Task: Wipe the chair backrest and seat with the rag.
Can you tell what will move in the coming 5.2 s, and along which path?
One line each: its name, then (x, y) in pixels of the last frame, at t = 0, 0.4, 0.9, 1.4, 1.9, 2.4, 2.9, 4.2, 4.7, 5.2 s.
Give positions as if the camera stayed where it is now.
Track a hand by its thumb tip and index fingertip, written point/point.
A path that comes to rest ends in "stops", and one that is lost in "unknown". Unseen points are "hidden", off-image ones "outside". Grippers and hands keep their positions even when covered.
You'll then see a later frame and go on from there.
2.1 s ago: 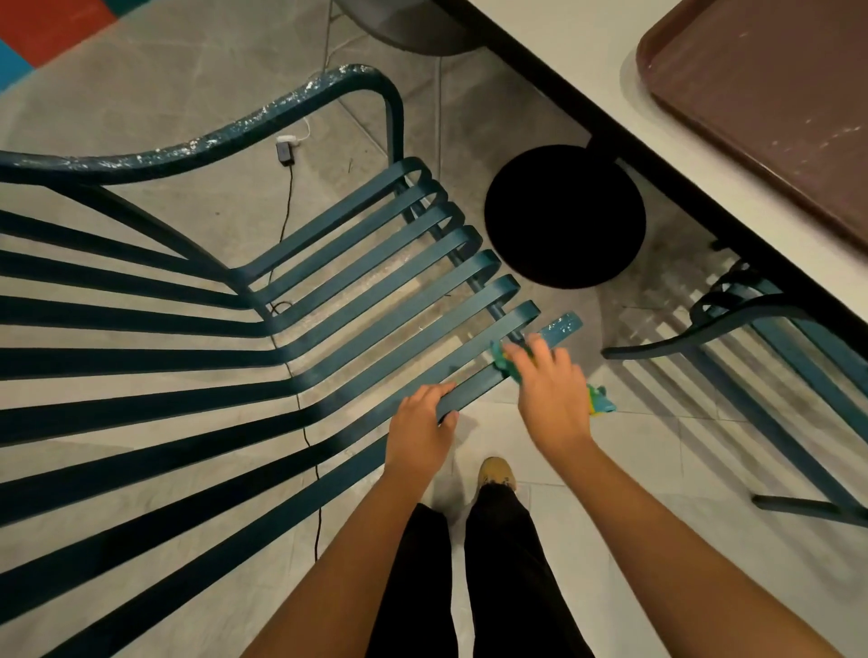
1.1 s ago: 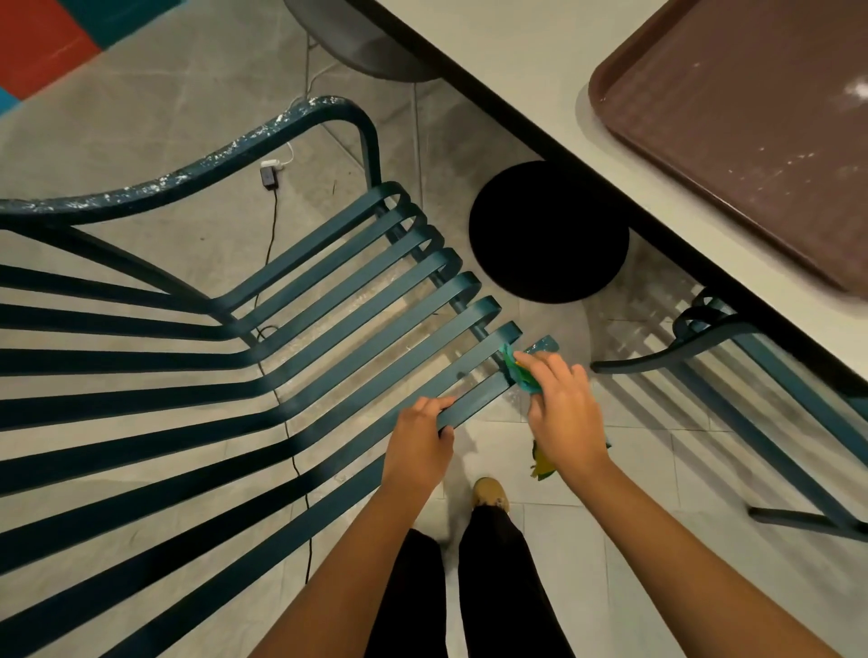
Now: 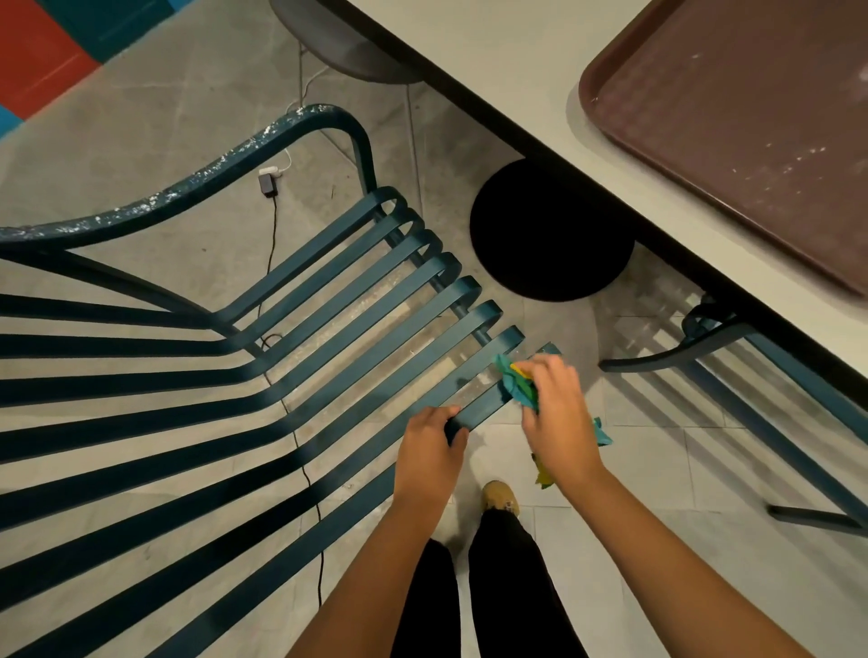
green and yellow rag: (521, 387) (518, 384) (534, 376) (558, 403) (555, 412) (570, 407) (593, 426) (582, 414) (581, 413) (618, 376)
left hand: (464, 422)/(455, 399) (475, 417)/(467, 387) (493, 407)/(479, 379) (490, 408)/(481, 382) (492, 408)/(482, 384) (508, 390)/(504, 370) (507, 391)/(500, 370) (494, 397)/(488, 377) stops
right hand: (525, 404)/(513, 367) (527, 402)/(515, 365) (539, 383)/(523, 350) (563, 360)/(549, 339) (556, 353)/(544, 336) (563, 348)/(552, 336) (542, 358)/(522, 345) (561, 343)/(548, 332) (562, 350)/(545, 337) (535, 358)/(507, 338)

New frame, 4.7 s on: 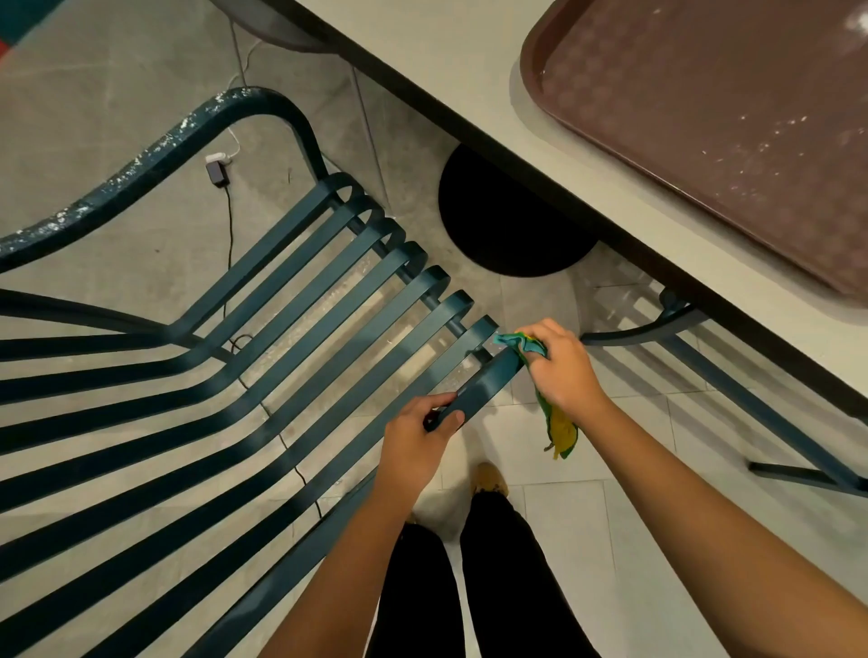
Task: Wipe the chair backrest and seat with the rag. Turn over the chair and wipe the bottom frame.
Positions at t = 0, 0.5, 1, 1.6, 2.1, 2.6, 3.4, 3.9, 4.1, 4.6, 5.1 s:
green and yellow rag: (555, 414) (590, 378) (588, 396) (529, 430) (554, 405) (538, 444) outside outside outside outside outside
left hand: (456, 406)/(452, 385) (455, 406)/(449, 385) (455, 406)/(451, 385) (456, 406)/(450, 387) (456, 407)/(452, 386) (433, 422)/(427, 400) outside outside outside outside outside
right hand: (531, 347)/(513, 335) (502, 364)/(471, 342) (505, 377)/(471, 359) (532, 383)/(516, 351) (551, 346)/(529, 335) (545, 374)/(539, 352) outside/(218, 647) outside outside outside outside

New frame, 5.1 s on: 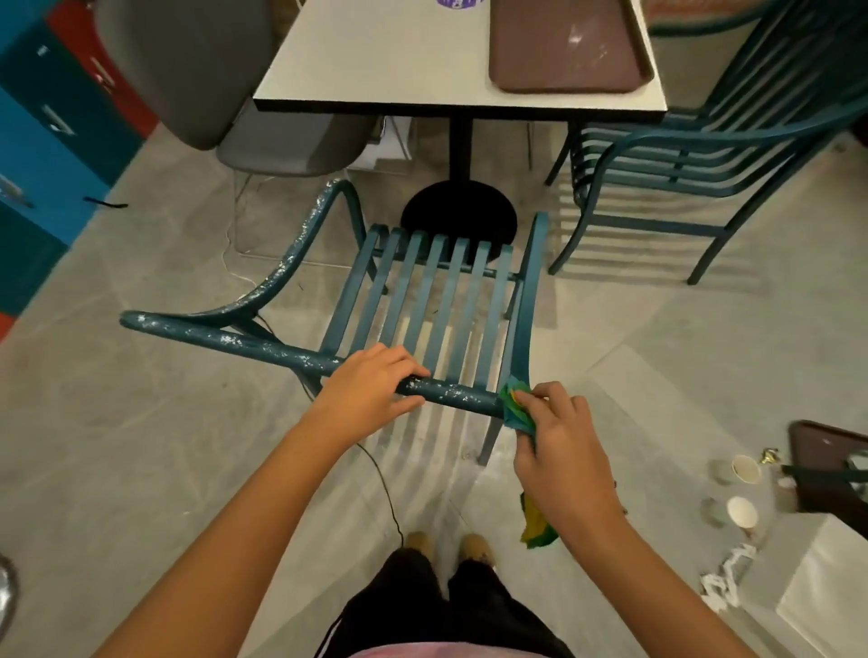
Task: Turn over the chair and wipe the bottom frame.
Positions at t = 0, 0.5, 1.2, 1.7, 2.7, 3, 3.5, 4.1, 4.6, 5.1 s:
green and yellow rag: (521, 414) (518, 501) (516, 419) (515, 458) (475, 481) (521, 476) (553, 474) (530, 466) (455, 434) (485, 453)
left hand: (430, 392)/(434, 361) (431, 391)/(436, 364) (431, 390)/(437, 363) (431, 389)/(436, 362) (430, 392)/(435, 366) (431, 391)/(435, 364) (431, 390)/(436, 362) (430, 390)/(438, 357) (359, 376)/(370, 345) (356, 374)/(367, 347)
right hand: (521, 433)/(517, 390) (529, 425)/(527, 386) (510, 459)/(522, 404) (537, 434)/(542, 387) (502, 390)/(510, 371) (532, 398)/(523, 378) (553, 393)/(544, 386) (512, 385)/(503, 371) (467, 436)/(480, 383) (507, 443)/(512, 396)

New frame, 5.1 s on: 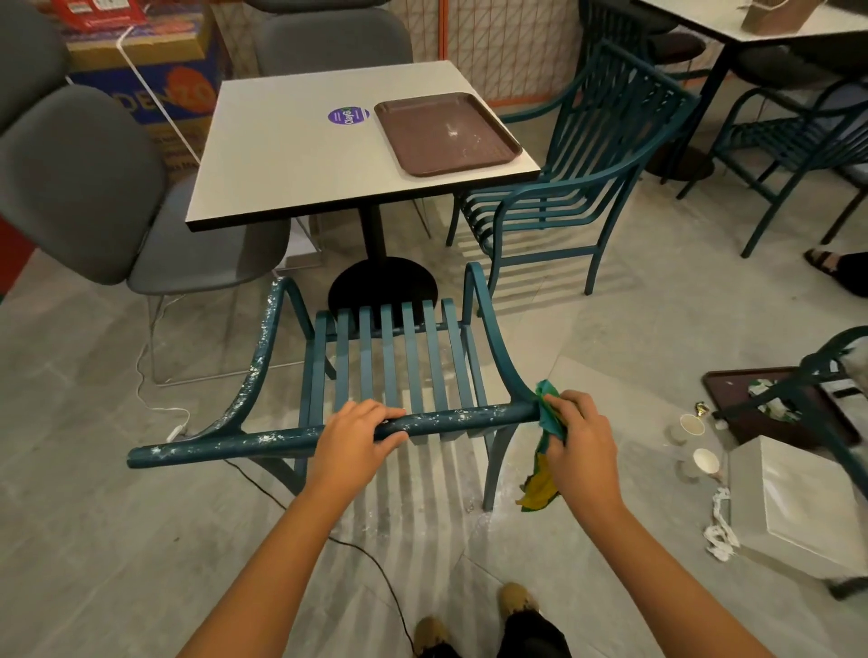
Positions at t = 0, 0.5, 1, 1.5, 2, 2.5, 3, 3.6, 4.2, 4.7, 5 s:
green and yellow rag: (544, 454) (503, 485) (509, 492) (549, 481) (533, 490) (486, 467) (524, 455) (479, 479) (462, 496) (485, 485) (437, 509)
left hand: (409, 427)/(406, 400) (408, 424)/(406, 398) (409, 425)/(406, 398) (394, 429)/(386, 395) (385, 430)/(378, 406) (385, 427)/(378, 403) (385, 429)/(378, 407) (384, 432)/(378, 411) (313, 442)/(310, 415) stops
right hand: (559, 438)/(546, 398) (499, 414)/(486, 386) (491, 405)/(490, 388) (525, 398)/(520, 382) (503, 422)/(485, 396) (487, 439)/(480, 398) (528, 434)/(525, 397) (472, 418)/(463, 387) (431, 405)/(432, 393) (469, 406)/(470, 390) (424, 415)/(426, 398)

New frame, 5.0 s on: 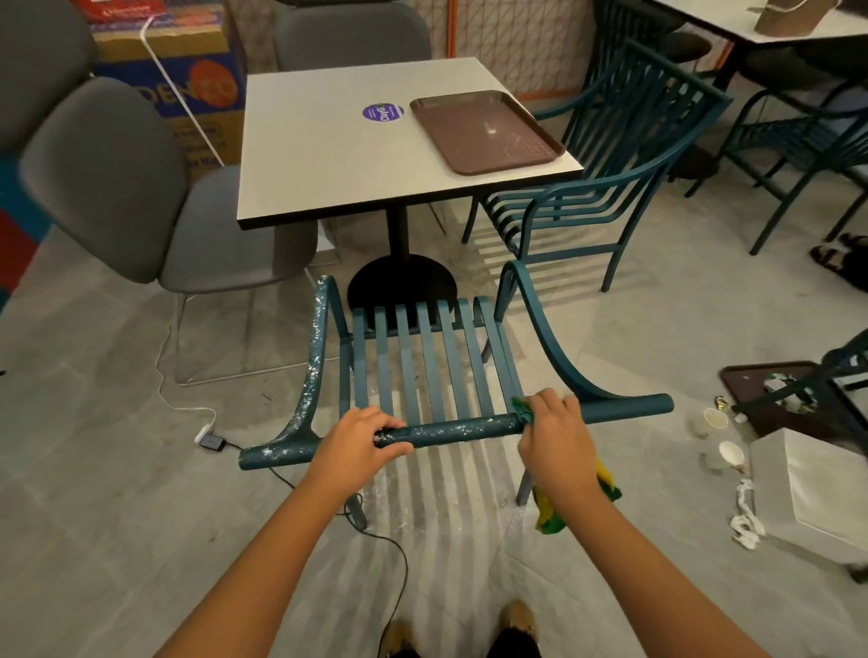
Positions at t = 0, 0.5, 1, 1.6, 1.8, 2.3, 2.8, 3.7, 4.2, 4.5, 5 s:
green and yellow rag: (549, 505) (609, 458) (571, 473) (536, 464) (499, 469) (552, 468) (538, 478) (500, 487) (451, 474) (472, 477) (432, 487)
left hand: (414, 440)/(409, 420) (415, 439)/(408, 424) (415, 439)/(408, 423) (415, 439)/(409, 425) (414, 441)/(408, 424) (415, 439)/(408, 421) (406, 441)/(393, 399) (358, 442)/(358, 422) stops
right hand: (529, 413)/(524, 397) (579, 387)/(566, 379) (528, 399)/(514, 389) (550, 449)/(537, 410) (506, 483)/(499, 429) (563, 439)/(553, 408) (522, 394)/(508, 377) (502, 416)/(489, 392) (459, 451)/(462, 408) (489, 453)/(485, 410) (441, 473)/(428, 429)

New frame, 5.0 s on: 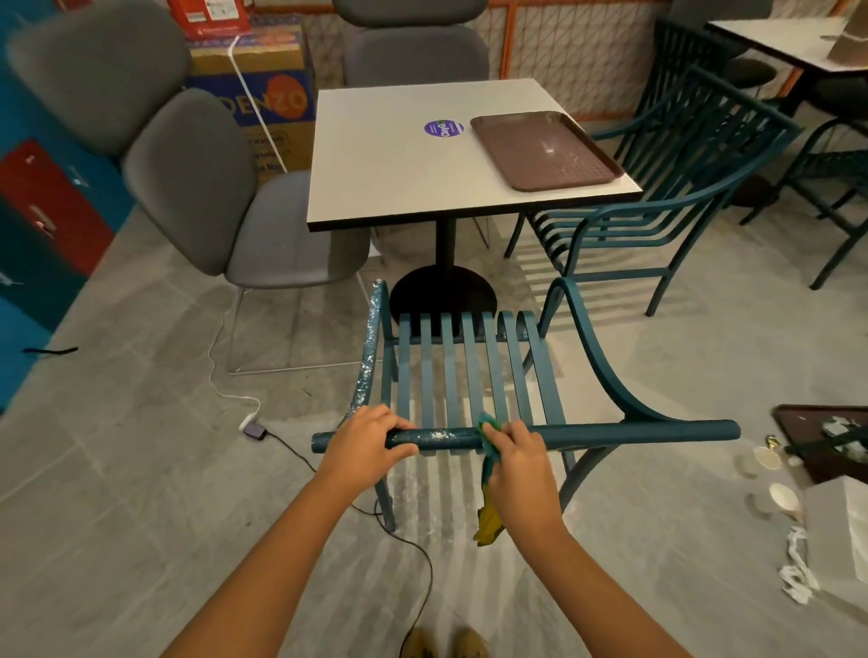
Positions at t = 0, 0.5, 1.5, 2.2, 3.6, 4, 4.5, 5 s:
green and yellow rag: (488, 488) (532, 509) (476, 493) (471, 501) (471, 494) (473, 504) (449, 479) (399, 482)
left hand: (421, 437)/(418, 418) (382, 439)/(380, 418) (381, 438)/(377, 417) (367, 440)/(373, 409) (353, 442)/(359, 420) stops
right hand: (497, 476)/(487, 432) (509, 414)/(507, 402) (479, 448)/(472, 415) (468, 438)/(473, 412) (455, 420)/(443, 406) (447, 415)/(445, 407) (457, 448)/(450, 412) (410, 471)/(403, 441)

